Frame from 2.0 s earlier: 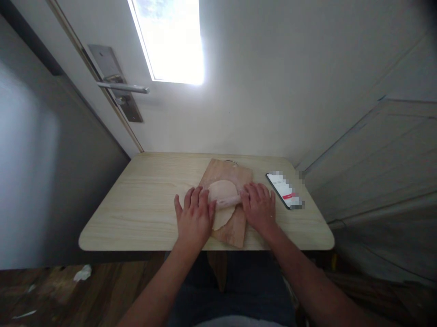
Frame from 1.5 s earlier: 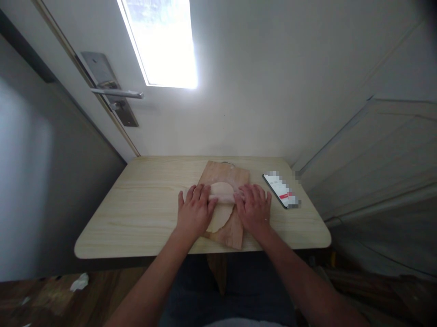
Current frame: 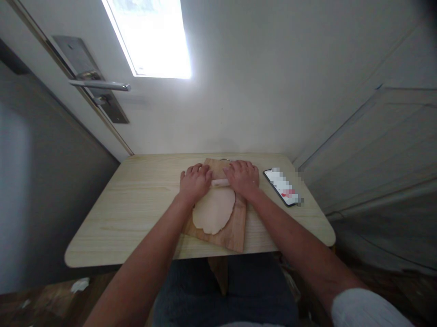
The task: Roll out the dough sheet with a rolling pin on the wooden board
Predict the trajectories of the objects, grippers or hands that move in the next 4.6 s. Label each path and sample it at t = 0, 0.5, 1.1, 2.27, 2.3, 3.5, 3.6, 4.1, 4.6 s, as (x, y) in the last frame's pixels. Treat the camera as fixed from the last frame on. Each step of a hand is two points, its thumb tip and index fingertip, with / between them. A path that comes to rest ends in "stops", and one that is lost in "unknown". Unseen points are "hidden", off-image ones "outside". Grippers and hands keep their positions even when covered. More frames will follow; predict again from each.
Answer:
wooden rolling pin: (218, 183) (218, 180) (217, 178) (220, 185) (220, 186) (222, 200) (222, 202) (225, 205) (229, 211)
left hand: (211, 172)/(209, 168) (209, 168)/(208, 165) (207, 164)/(205, 161) (214, 181)/(212, 172) (214, 182)/(212, 173) (215, 210)/(214, 193) (215, 212)/(215, 195) (214, 224)/(214, 204) (215, 235)/(215, 212)
right hand: (226, 169)/(231, 165) (224, 165)/(230, 161) (223, 162)/(229, 159) (229, 180)/(234, 176) (230, 180)/(233, 176) (236, 211)/(240, 193) (237, 213)/(240, 194) (238, 227)/(242, 204) (241, 236)/(244, 212)

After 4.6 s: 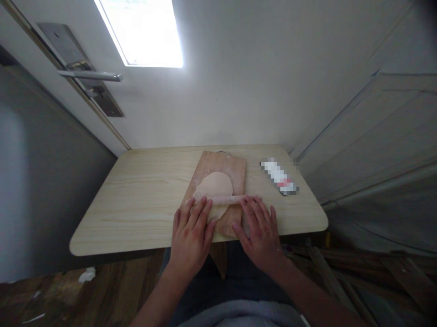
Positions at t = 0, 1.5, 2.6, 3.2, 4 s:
wooden rolling pin: (225, 200) (223, 201) (226, 218) (225, 204) (225, 197)
left hand: (212, 223)/(213, 202) (215, 181)/(211, 171) (217, 209)/(216, 193) (219, 186)/(217, 176) (218, 173)/(214, 167)
right hand: (237, 223)/(241, 201) (229, 188)/(235, 175) (237, 226)/(239, 208) (234, 203)/(238, 190) (235, 204)/(239, 191)

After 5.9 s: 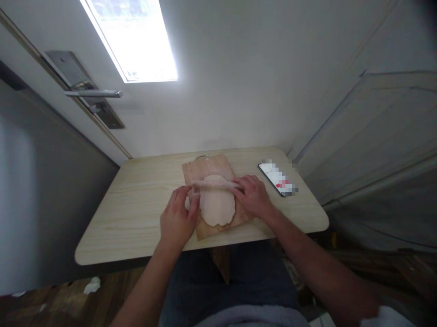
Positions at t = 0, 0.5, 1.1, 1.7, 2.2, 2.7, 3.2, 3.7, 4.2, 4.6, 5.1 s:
wooden rolling pin: (216, 184) (220, 183) (220, 186) (220, 191) (220, 196) (220, 203) (220, 210) (219, 206) (217, 196) (215, 187) (215, 179)
left hand: (197, 196)/(194, 188) (204, 171)/(204, 165) (205, 177)/(205, 172) (206, 184)/(206, 178) (205, 192)/(204, 181) (203, 206)/(202, 190) (204, 228)/(198, 204) (206, 220)/(197, 198) (206, 199)/(196, 184) (205, 186)/(199, 178) (204, 164)/(202, 158)
right hand: (233, 189)/(232, 183) (236, 175)/(237, 173) (237, 180)/(237, 177) (237, 187)/(238, 183) (238, 199)/(239, 189) (238, 214)/(241, 196) (237, 232)/(244, 207) (237, 219)/(241, 198) (229, 195)/(235, 180) (225, 181)/(229, 173) (222, 173)/(226, 164)

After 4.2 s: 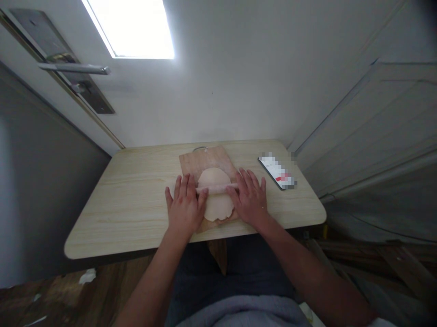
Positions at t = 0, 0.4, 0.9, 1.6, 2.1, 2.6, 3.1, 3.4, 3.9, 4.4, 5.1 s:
wooden rolling pin: (216, 189) (214, 180) (213, 172) (215, 174) (217, 180) (218, 185) (220, 189) (221, 193) (223, 197) (223, 204) (224, 214)
left hand: (205, 191)/(194, 176) (204, 178)/(197, 169) (203, 155)/(200, 149) (205, 161)/(202, 158) (209, 168)/(206, 162) (212, 176)/(208, 168) (215, 184)/(211, 173) (218, 189)/(214, 175) (221, 198)/(219, 185) (226, 213)/(222, 195) (234, 239)/(228, 213)
right hand: (229, 188)/(235, 173) (224, 173)/(228, 165) (221, 165)/(225, 156) (225, 163)/(227, 155) (227, 169)/(232, 162) (230, 177)/(233, 170) (234, 185)/(239, 171) (235, 189)/(240, 174) (238, 198)/(243, 180) (242, 206)/(246, 187) (246, 216)/(249, 198)

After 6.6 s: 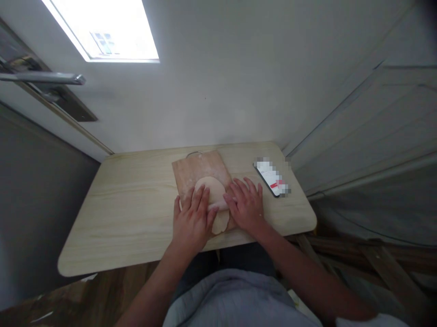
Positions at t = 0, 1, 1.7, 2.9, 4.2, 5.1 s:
wooden rolling pin: (216, 206) (213, 202) (215, 206) (207, 184) (214, 200) (217, 209)
left hand: (214, 208)/(211, 189) (207, 195)/(204, 181) (209, 201)/(205, 185) (199, 170)/(196, 164) (209, 194)/(205, 179) (215, 213)/(212, 195)
right hand: (226, 196)/(228, 185) (224, 195)/(228, 181) (226, 204)/(229, 188) (214, 168)/(218, 160) (224, 195)/(228, 180) (231, 213)/(234, 192)

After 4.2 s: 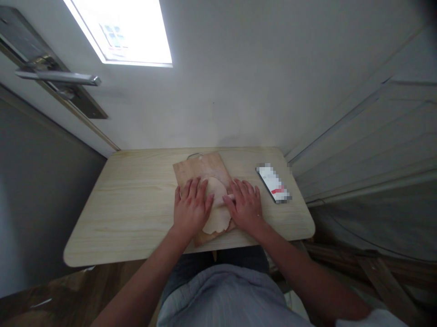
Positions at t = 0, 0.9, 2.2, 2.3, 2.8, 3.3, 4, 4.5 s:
wooden rolling pin: (216, 202) (218, 211) (217, 201) (216, 198) (212, 186) (209, 183) (215, 194) (215, 195)
left hand: (212, 196)/(208, 181) (216, 215)/(214, 197) (214, 197)/(211, 182) (213, 194)/(210, 179) (208, 175)/(205, 167) (204, 161)/(200, 159) (207, 186)/(204, 176) (209, 193)/(204, 180)
right hand: (226, 197)/(230, 183) (231, 215)/(235, 196) (229, 197)/(231, 183) (227, 193)/(229, 181) (220, 174)/(224, 164) (217, 164)/(222, 160) (225, 193)/(230, 181) (224, 192)/(228, 179)

